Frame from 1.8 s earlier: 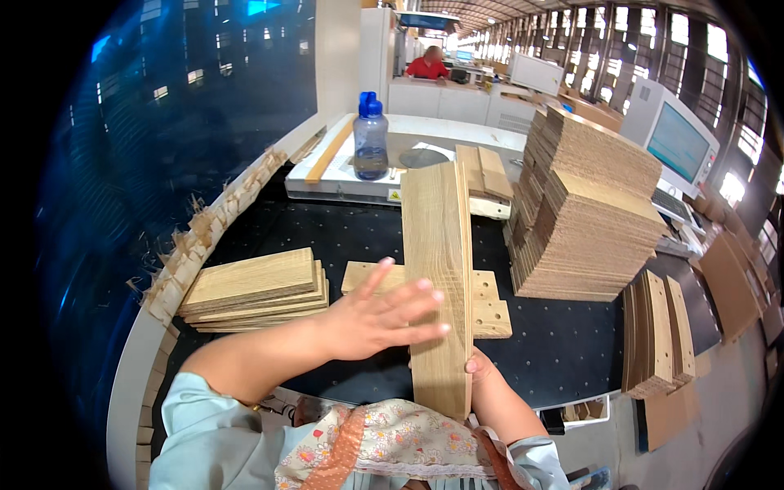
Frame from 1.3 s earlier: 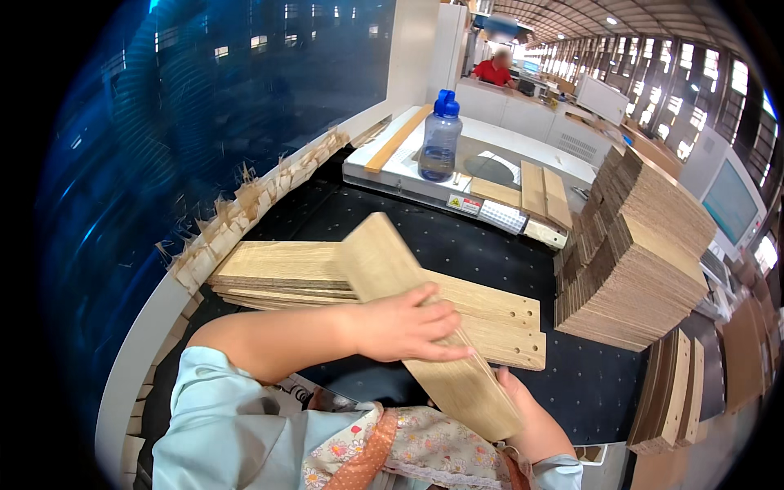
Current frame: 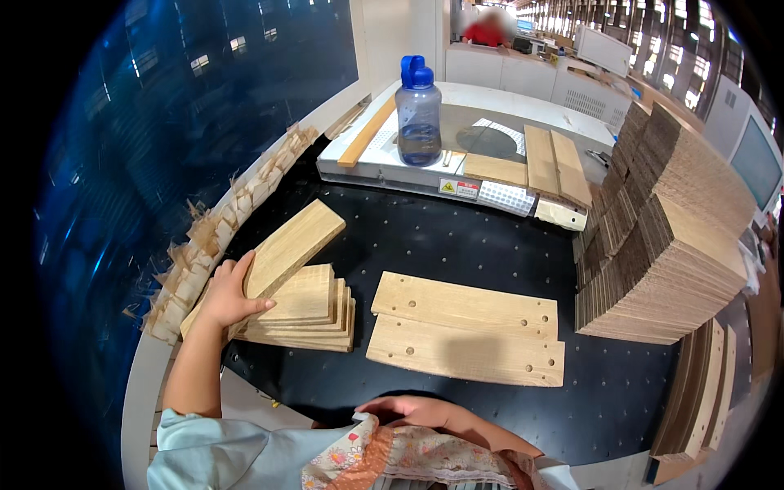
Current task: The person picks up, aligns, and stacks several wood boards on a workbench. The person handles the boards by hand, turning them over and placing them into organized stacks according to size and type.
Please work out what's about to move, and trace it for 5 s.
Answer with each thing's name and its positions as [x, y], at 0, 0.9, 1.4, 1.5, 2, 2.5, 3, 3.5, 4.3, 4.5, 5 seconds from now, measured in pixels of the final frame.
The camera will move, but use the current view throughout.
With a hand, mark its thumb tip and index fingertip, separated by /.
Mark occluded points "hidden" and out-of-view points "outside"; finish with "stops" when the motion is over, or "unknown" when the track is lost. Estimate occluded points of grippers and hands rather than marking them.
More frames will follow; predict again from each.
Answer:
pair of plain wood boards: [267, 267] [358, 205] [330, 259] [333, 258] [327, 256] [329, 256] [328, 257] [324, 254] stops
left hand: [270, 310]/[250, 252] [326, 237]/[349, 177] [303, 279]/[331, 236] [313, 281]/[341, 231] [317, 276]/[343, 234] [320, 278]/[347, 235] [318, 278]/[344, 237] [313, 274]/[339, 235] [302, 273]/[329, 231] [304, 271]/[333, 229] [317, 273]/[344, 230]
right hand: [379, 431]/[354, 411] [390, 403]/[369, 395] [414, 366]/[395, 363] [415, 366]/[398, 363] unknown

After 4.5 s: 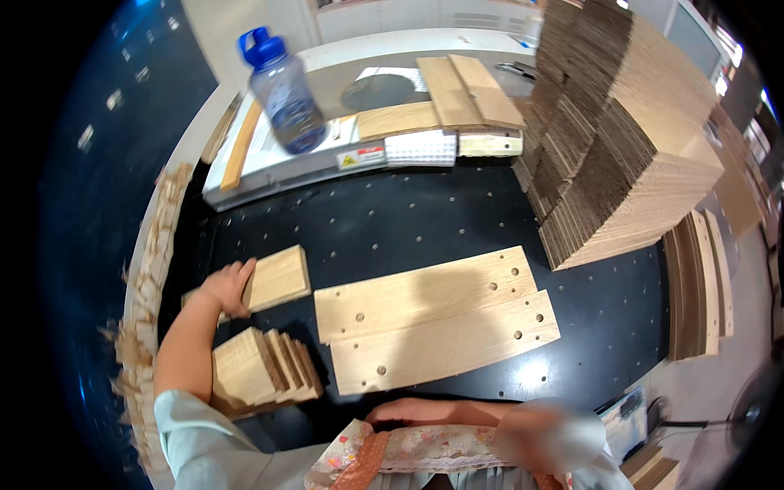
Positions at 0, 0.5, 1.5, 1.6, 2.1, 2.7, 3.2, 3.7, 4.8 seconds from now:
right hand: [379, 429]/[362, 432] [386, 277]/[393, 254] [438, 267]/[451, 257] [437, 268]/[448, 252] [378, 344]/[376, 330] [394, 256]/[389, 266] [397, 280]/[405, 259] [398, 283]/[411, 275] [399, 280]/[413, 279]

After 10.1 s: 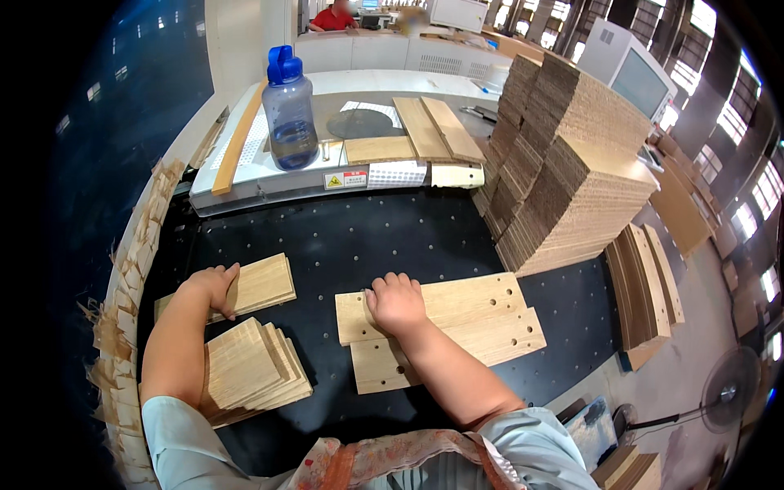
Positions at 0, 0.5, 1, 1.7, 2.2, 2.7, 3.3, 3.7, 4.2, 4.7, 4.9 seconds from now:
wood board with large drilled holes: hidden hidden hidden [323, 197] [323, 197] [323, 197] [314, 206] [311, 207] [354, 240] [393, 256] [397, 257]
right hand: [369, 292]/[378, 291] [368, 292]/[377, 290] [369, 289]/[377, 290] [368, 292]/[376, 291] [393, 240]/[402, 226] [399, 223]/[416, 207] [404, 238]/[414, 219] [352, 246]/[355, 199] [425, 277]/[412, 230] [367, 261]/[369, 228] [343, 264]/[352, 246]

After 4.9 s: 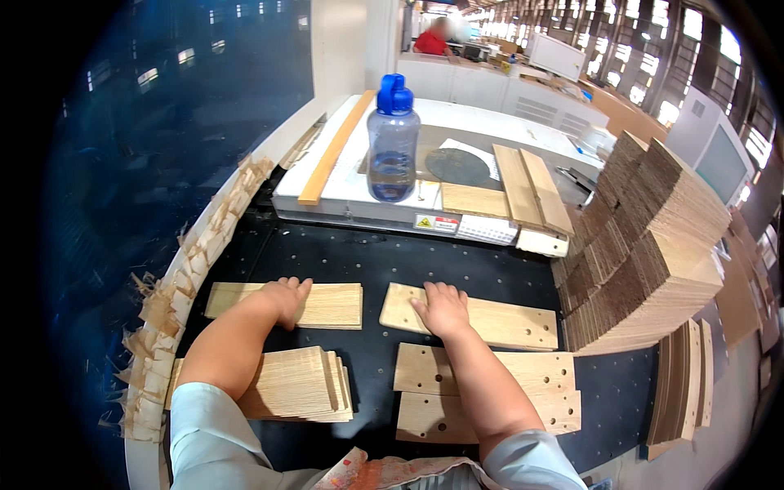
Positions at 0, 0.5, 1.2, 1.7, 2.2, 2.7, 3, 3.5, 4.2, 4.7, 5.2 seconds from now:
pair of plain wood boards: [287, 304] [311, 290] [329, 276] [324, 276] [323, 235] stops
wood board with large drilled holes: [472, 317] [477, 331] stops
left hand: [289, 330]/[308, 281] [305, 315]/[335, 271] [317, 276]/[307, 234] [311, 299]/[338, 262] [316, 246]/[318, 241] [325, 240]/[315, 232] [323, 236]/[315, 234] [312, 228]/[308, 233] [319, 225]/[307, 227] [313, 213]/[302, 225] [318, 240]/[307, 236]
right hand: [414, 304]/[427, 287] [420, 324]/[428, 309] [425, 325]/[431, 308] [423, 328]/[430, 309] [423, 329]/[430, 309] [425, 329]/[431, 309] [425, 328]/[432, 309] [424, 328]/[432, 309] [424, 327]/[432, 310] [423, 327]/[431, 310] [418, 326]/[426, 314]

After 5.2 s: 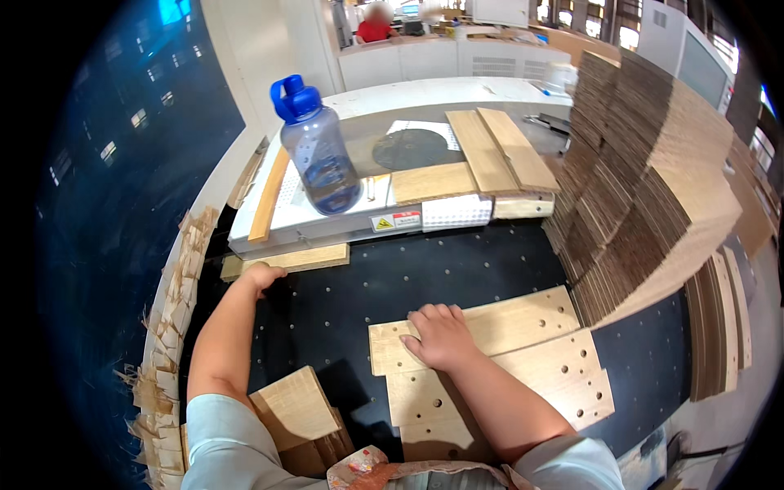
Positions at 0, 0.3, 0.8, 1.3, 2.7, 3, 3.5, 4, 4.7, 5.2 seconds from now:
pair of plain wood boards: [288, 261] [249, 281] stops
wood board with large drilled holes: [480, 330] [480, 330] [480, 330] [480, 330] [482, 357] [490, 353] [508, 413] [515, 416] [545, 453] [541, 451]
wood board with large drilled holes: [499, 382] [499, 382] [499, 382] [499, 382] [483, 375] [492, 373] [507, 429] hidden hidden hidden
wood board with large drilled holes: [511, 429] [511, 429] [511, 429] [511, 429] [511, 429] [511, 429] [511, 429] [520, 447] hidden hidden
left hand: [288, 269]/[278, 267] [310, 312]/[310, 268] [332, 432]/[328, 399] [327, 451]/[320, 417] [397, 392]/[376, 365] [403, 394]/[382, 367] [407, 457]/[394, 422] [420, 468]/[408, 427] outside/[456, 475] [425, 464]/[407, 433]
right hand: [407, 338]/[414, 321] [405, 334]/[412, 316] [454, 359]/[452, 330] [584, 358]/[592, 332] [570, 347]/[583, 322] [576, 336]/[587, 317] [595, 393]/[609, 370] [603, 394]/[617, 375] [624, 422]/[634, 407] [581, 392]/[598, 364]

